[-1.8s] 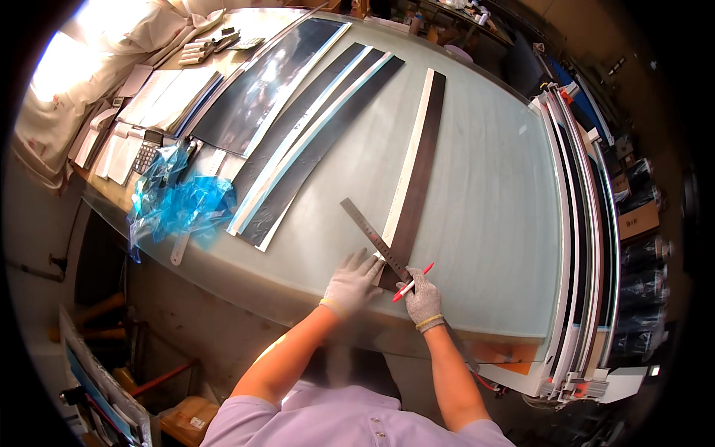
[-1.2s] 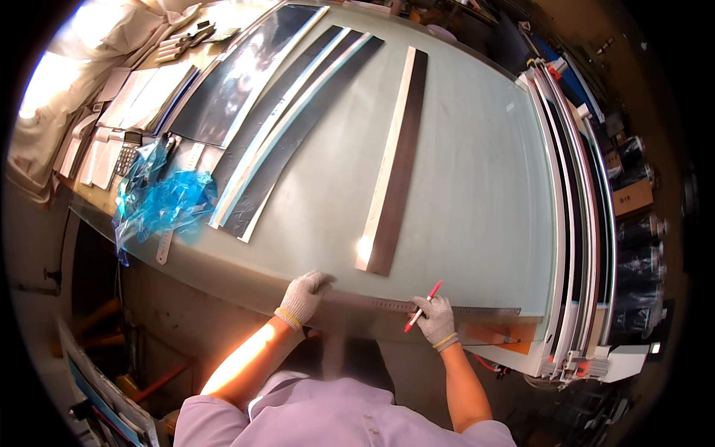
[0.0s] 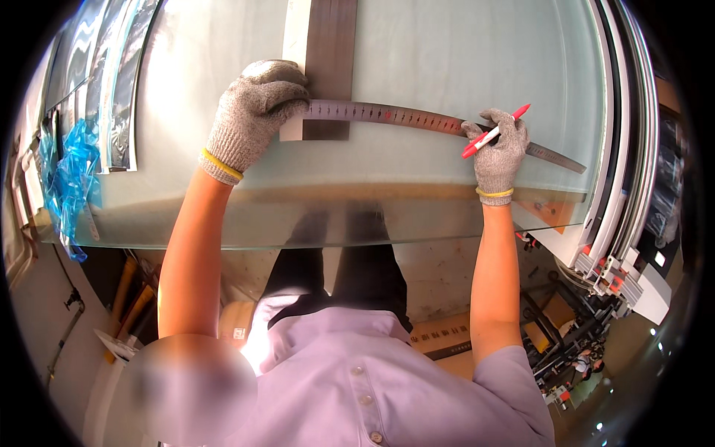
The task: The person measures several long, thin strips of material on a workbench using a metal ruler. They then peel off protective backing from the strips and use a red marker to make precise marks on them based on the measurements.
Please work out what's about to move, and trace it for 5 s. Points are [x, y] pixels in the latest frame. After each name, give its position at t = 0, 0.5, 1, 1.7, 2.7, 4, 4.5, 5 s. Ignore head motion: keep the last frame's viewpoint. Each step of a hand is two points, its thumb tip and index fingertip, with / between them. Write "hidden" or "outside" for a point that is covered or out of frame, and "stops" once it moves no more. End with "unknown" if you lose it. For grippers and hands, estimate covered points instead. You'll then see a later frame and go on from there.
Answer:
red and white marker: [495, 132] [498, 130] [500, 128] [370, 162] [366, 157] [379, 155] [380, 155] [393, 156]
right hand: [456, 126]/[483, 115] [454, 127]/[484, 111] [458, 126]/[488, 103] [333, 141]/[338, 132] [325, 140]/[333, 132] [338, 136]/[346, 129] [336, 137]/[344, 131] [351, 135]/[360, 129]

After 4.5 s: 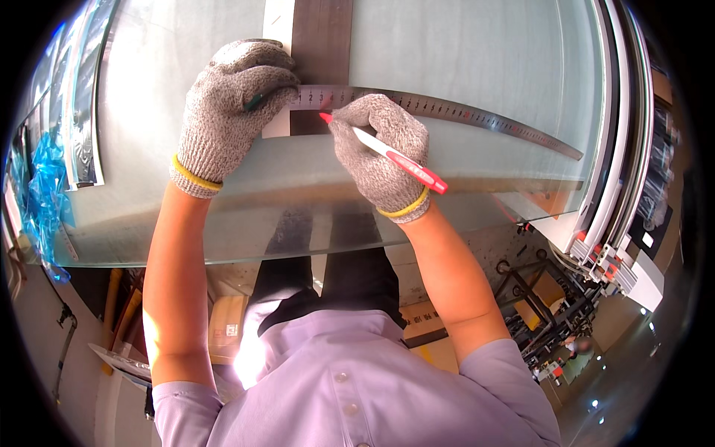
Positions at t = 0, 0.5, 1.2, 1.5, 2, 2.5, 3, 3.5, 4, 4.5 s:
long steel ruler: [446, 110] [446, 110] [446, 110] [447, 109] [452, 110] [473, 81] [95, 44] [93, 26] [93, 26] [119, 15]
red and white marker: [383, 151] [398, 151] [397, 151] [396, 149] [445, 143] [371, 212] [379, 216] [201, 431] [421, 146] [386, 126]
dark brown strip with white edge: [312, 22] [312, 22] [312, 22] [312, 22] [312, 22] [312, 22] outside [36, 189] [156, 98] outside
left hand: [283, 93]/[287, 77] [284, 93]/[288, 77] [284, 94]/[288, 76] [287, 90]/[287, 78] [284, 91]/[282, 79] [248, 239]/[236, 226] [134, 182]/[110, 170] [213, 230]/[191, 204] [37, 150]/[47, 131] [147, 160]/[126, 142]
right hand: [330, 130]/[340, 123] [348, 126]/[359, 119] [349, 120]/[353, 117] [345, 125]/[356, 120] [413, 100]/[423, 84] [346, 175]/[330, 159] [363, 240]/[360, 178] outside/[186, 437] [403, 146]/[404, 112] [376, 118]/[389, 93]

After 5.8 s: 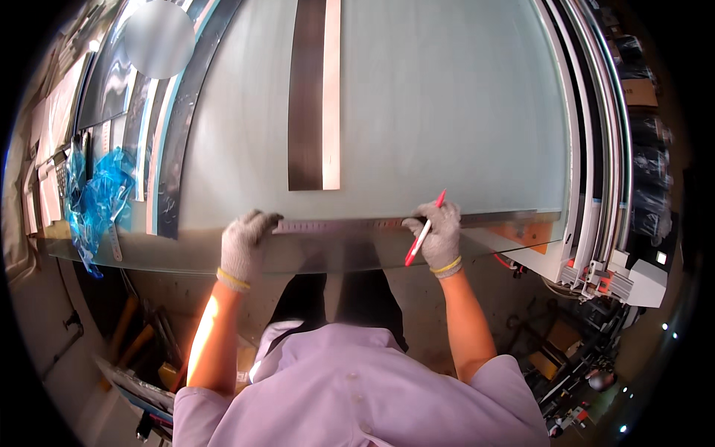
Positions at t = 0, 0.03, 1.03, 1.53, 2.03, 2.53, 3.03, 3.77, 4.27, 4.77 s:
long steel ruler: [400, 223] [401, 220] [389, 174] [389, 175] [386, 173] [380, 173] [376, 173] stops
red and white marker: [426, 228] [427, 225] [445, 181] [447, 180] [448, 178] [441, 201] [339, 211] [334, 210] [336, 210] [344, 208]
left hand: [271, 232]/[278, 224] [273, 225]/[278, 218] [283, 173]/[283, 164] stops
right hand: [407, 223]/[417, 216] [408, 218]/[420, 211] [422, 173]/[436, 162] [420, 174]/[438, 162] [417, 174]/[439, 151] [433, 183]/[434, 163] [308, 199]/[310, 187] [303, 200]/[305, 190] [305, 198]/[309, 190] [314, 197]/[316, 189]

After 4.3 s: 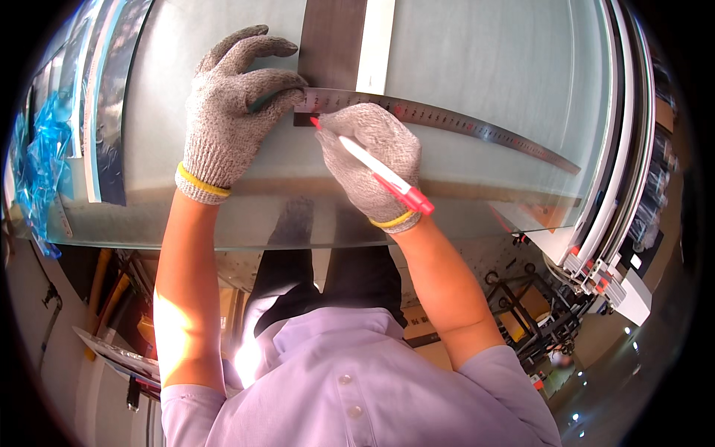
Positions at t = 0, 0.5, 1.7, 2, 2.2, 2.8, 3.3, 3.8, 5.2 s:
long steel ruler: [445, 118] [444, 118] [444, 119] [445, 120] [444, 119] [448, 120] [400, 163] [75, 41] hidden
red and white marker: [372, 164] [384, 163] [399, 163] [398, 163] [396, 162] [413, 165] [425, 178] [119, 61] [107, 58]
dark brown strip with white edge: [349, 25] [349, 25] [349, 25] [349, 25] [349, 25] [349, 25] [349, 25] [349, 25] [324, 118]
left hand: [288, 94]/[290, 77] [289, 94]/[288, 79] [287, 95]/[288, 77] [286, 96]/[288, 77] [286, 95]/[288, 76] [283, 94]/[285, 78] [253, 192]/[259, 175] [106, 170]/[101, 171] [286, 181]/[242, 124]
right hand: [321, 140]/[330, 128] [334, 139]/[342, 127] [346, 136]/[357, 126] [344, 136]/[355, 127] [342, 136]/[354, 127] [362, 126]/[370, 123] [386, 159]/[404, 133] [141, 46]/[127, 19] [392, 59]/[403, 18]

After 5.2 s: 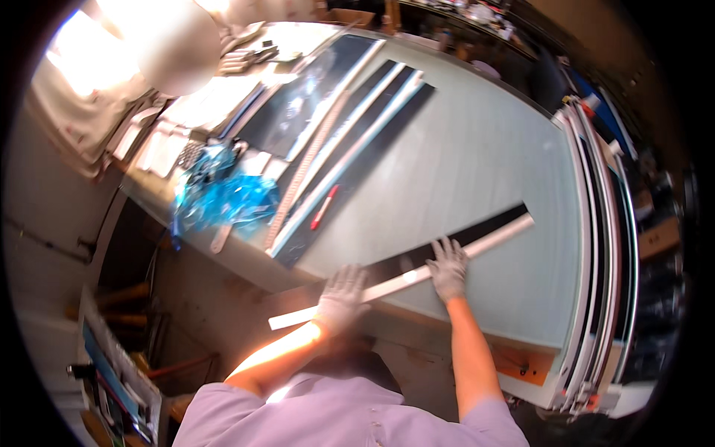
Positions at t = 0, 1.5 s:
dark brown strip with white edge: [404, 272] [385, 285]
left hand: [368, 307]/[361, 272] [249, 232]/[254, 227]
right hand: [429, 263]/[437, 243] [252, 233]/[247, 204]

